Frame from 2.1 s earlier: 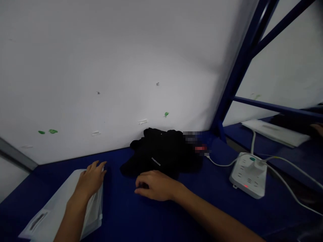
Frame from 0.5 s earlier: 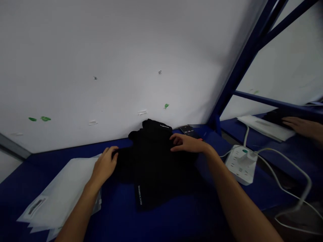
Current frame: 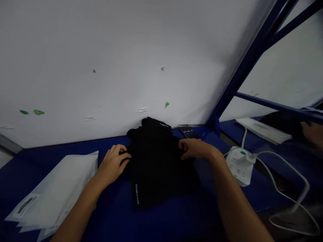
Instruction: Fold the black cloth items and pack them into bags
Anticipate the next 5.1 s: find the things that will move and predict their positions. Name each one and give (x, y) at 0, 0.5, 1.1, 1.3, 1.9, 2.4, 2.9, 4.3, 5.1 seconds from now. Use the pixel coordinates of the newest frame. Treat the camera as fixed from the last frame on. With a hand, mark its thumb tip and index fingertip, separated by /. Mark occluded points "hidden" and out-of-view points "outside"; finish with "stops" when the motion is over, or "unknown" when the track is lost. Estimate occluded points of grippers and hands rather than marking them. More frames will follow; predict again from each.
black cloth item with white logo: (156, 172) (152, 159) (142, 177) (141, 178) (147, 194) (146, 178) (149, 175) (133, 186) (126, 187)
left hand: (127, 158)/(131, 157) (98, 147)/(99, 144) (119, 148)/(119, 154) (121, 149)/(119, 156) (112, 162)/(113, 165) (117, 164)/(117, 169) (116, 163)/(117, 161) (182, 222)/(178, 183) (166, 208)/(164, 205)

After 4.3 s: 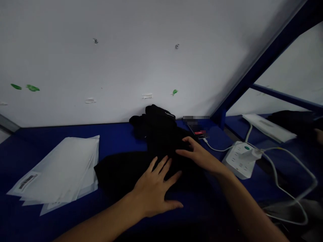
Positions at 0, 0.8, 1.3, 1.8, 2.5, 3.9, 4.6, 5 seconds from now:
black cloth item with white logo: (135, 171) (128, 172) (127, 170) (146, 173) (134, 180) (135, 165) (145, 162) (144, 158)
left hand: (183, 207)/(181, 171) (167, 194)/(165, 191) (170, 186)/(171, 186) (138, 175)/(132, 167) (144, 161)/(138, 156) (132, 148)/(141, 144) (140, 151)/(140, 132) (126, 151)/(125, 134)
right hand: (175, 151)/(180, 145) (162, 148)/(165, 149) (162, 173)/(158, 156) (163, 153)/(167, 145) (150, 175)/(141, 170) (133, 202)/(129, 179) (143, 151)/(143, 137) (143, 156)/(145, 135)

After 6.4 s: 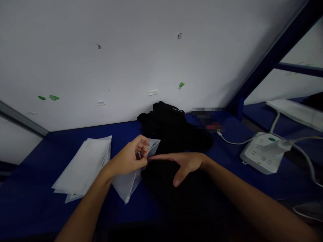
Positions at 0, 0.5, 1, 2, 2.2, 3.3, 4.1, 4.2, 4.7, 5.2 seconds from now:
black cloth item with white logo: (161, 173) (169, 175) (163, 159) (163, 135) (158, 139) (141, 153) (150, 145) (150, 145) (155, 142) (156, 142)
translucent zip bag with barcode label: (131, 175) (139, 144) (149, 132) (153, 131) (155, 137) (146, 151) (159, 140) (160, 139) (164, 139) (164, 140)
left hand: (145, 158)/(149, 148) (151, 166)/(163, 161) (145, 154)/(148, 146) (158, 157)/(159, 159) (163, 162)/(167, 161) (159, 159)/(160, 162) (151, 156)/(153, 154) (151, 156)/(153, 157) (158, 160)/(157, 160) (159, 161)/(167, 163)
right hand: (176, 187)/(149, 159) (155, 164)/(150, 139) (159, 153)/(155, 137) (166, 142)/(171, 122) (163, 143)/(170, 129) (158, 166)/(152, 168) (153, 165)/(152, 153) (153, 161)/(153, 152) (155, 161)/(149, 156) (167, 152)/(164, 153)

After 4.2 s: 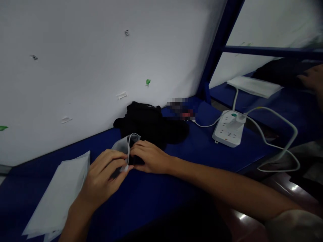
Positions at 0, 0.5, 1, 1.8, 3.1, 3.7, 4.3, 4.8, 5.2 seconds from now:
black cloth item with white logo: (124, 153) (129, 149) (130, 149) (128, 149) (145, 190) (124, 167) (129, 169) (121, 168) (80, 132)
translucent zip bag with barcode label: (122, 149) (125, 148) (127, 149) (125, 150) (142, 182) (121, 168) (133, 175) (124, 170) (82, 132)
left hand: (126, 165)/(125, 167) (133, 168)/(129, 169) (135, 168)/(141, 168) (137, 166)/(139, 166) (169, 215)/(168, 223) (156, 181)/(155, 178) (129, 160)/(129, 148) (115, 150)/(116, 155) (67, 132)/(66, 133)
right hand: (132, 168)/(130, 159) (133, 167)/(128, 164) (144, 154)/(141, 156) (135, 160)/(143, 169) (139, 141)/(143, 149) (134, 166)/(129, 158) (133, 159)/(135, 148) (134, 148)/(135, 141) (134, 159)/(131, 153)

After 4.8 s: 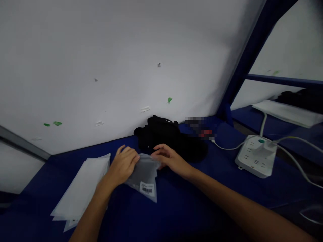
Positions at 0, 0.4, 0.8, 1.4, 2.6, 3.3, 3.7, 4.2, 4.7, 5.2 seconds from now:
black cloth item with white logo: (141, 172) (109, 135) (110, 136) (104, 140) stops
translucent zip bag with barcode label: (143, 175) (110, 135) (110, 136) (105, 140) stops
black cloth item with white logo: hidden hidden (165, 130) (164, 143) (140, 194) (170, 184) (154, 188) (167, 193) (171, 190) (168, 184)
pile of black cloth items: (169, 137) (169, 137) (169, 137) (169, 137) (169, 137) (169, 137) (169, 137) (169, 137) (156, 131) (161, 134)
left hand: (136, 155)/(135, 160) (101, 133)/(99, 133) (111, 137)/(108, 132) (154, 162)/(158, 158) (135, 143)/(138, 146) (163, 211)/(164, 165) (130, 172)/(138, 160) (172, 191)/(170, 166) (171, 179)/(170, 171) (173, 190)/(167, 160)
right hand: (154, 156)/(154, 150) (153, 167)/(150, 160) (154, 170)/(150, 167) (173, 137)/(173, 122) (196, 211)/(189, 217) (175, 147)/(170, 146) (177, 156)/(171, 151) (170, 149)/(165, 148) (159, 141)/(157, 132) (181, 162)/(187, 157)

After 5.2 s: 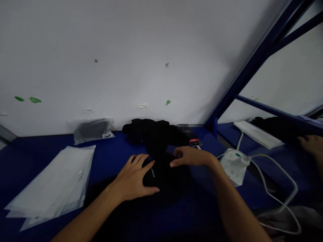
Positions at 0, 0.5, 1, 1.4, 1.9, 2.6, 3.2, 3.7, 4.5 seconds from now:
black cloth item with white logo: (154, 185) (157, 179) (157, 175) (151, 181) (138, 191) (141, 188) (139, 179) (134, 184) (140, 178)
left hand: (158, 192)/(156, 161) (155, 189)/(156, 162) (154, 185)/(155, 161) (159, 192)/(163, 174) (141, 165)/(145, 164) (150, 185)/(146, 160) (142, 160)/(139, 165) (141, 163)/(135, 157) (138, 160)/(134, 162)
right hand: (169, 165)/(175, 161) (177, 164)/(180, 162) (173, 159)/(174, 154) (161, 167)/(159, 161) (147, 181)/(146, 174) (153, 171)/(162, 172) (157, 156)/(160, 149) (146, 171)/(143, 171) (151, 159)/(152, 152)

